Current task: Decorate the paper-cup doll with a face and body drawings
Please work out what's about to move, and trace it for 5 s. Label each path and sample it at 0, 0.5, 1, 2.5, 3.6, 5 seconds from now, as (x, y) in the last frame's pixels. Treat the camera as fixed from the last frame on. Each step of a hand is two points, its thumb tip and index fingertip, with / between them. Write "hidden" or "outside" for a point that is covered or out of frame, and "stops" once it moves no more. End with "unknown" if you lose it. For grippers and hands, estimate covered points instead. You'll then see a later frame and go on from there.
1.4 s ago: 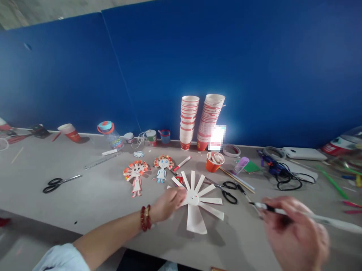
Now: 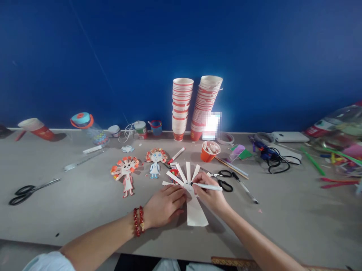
right hand: (195, 185)/(194, 185) (195, 186)/(197, 189) (195, 186)/(196, 189) (196, 188)/(198, 191) (201, 185)/(202, 190) (202, 186)/(203, 190)

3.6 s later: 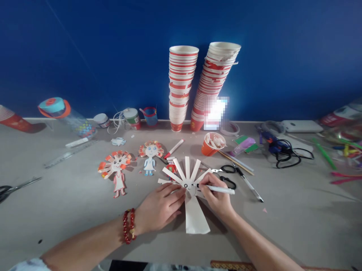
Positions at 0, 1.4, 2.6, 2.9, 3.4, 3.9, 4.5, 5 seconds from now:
right hand: (202, 185)/(204, 190) (203, 185)/(204, 190) (199, 182)/(197, 183) (198, 183)/(196, 184) (202, 186)/(202, 190) stops

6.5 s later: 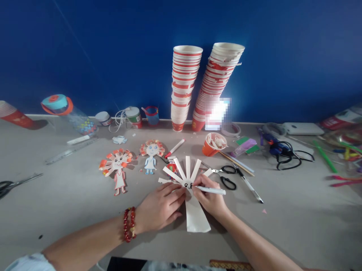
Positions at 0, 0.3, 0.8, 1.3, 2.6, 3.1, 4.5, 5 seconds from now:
white marker pen with black tip: (209, 190) (208, 190) (212, 189) (217, 185) (217, 186) (210, 189) (219, 186) (243, 187)
right hand: (196, 187)/(196, 189) (196, 187)/(196, 190) (197, 186)/(198, 189) (201, 179)/(201, 179) (202, 183)/(202, 187) (195, 187)/(196, 190) (203, 180)/(203, 183) (226, 174)/(222, 173)

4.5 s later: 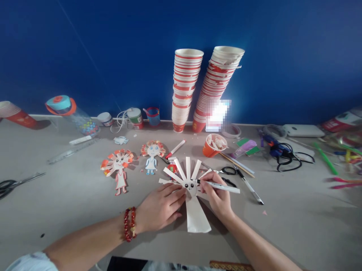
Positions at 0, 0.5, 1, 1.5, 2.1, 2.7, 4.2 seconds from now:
white marker pen with black tip: (219, 187) (242, 187) (233, 189) (223, 189) (208, 184) stops
right hand: (204, 180)/(204, 184) (226, 175)/(222, 174) (216, 179)/(214, 180) (207, 183)/(206, 181) (195, 183)/(193, 183) (196, 185)/(196, 186) (195, 186)/(195, 188)

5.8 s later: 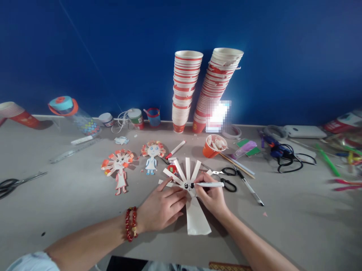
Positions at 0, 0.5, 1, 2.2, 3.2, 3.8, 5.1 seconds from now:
white marker pen with black tip: (208, 184) (209, 183) (214, 184) (213, 183) (215, 182) (213, 182) (221, 182)
right hand: (197, 184)/(196, 187) (198, 183)/(197, 186) (200, 181)/(198, 180) (199, 185)/(198, 186) (201, 183)/(201, 185) (200, 184)/(200, 186) (204, 180)/(203, 183)

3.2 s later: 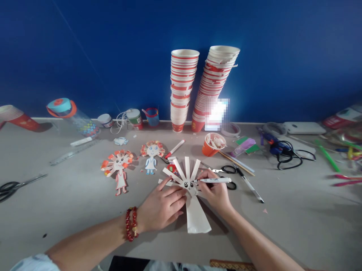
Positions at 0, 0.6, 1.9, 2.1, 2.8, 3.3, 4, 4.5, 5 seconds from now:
white marker pen with black tip: (214, 180) (212, 181) (221, 180) (230, 182) (229, 185) (210, 185) (207, 185) stops
right hand: (200, 182)/(200, 184) (200, 183)/(200, 185) (203, 178)/(203, 181) (209, 177)/(208, 179) (208, 180)/(209, 182) (196, 184)/(196, 188) stops

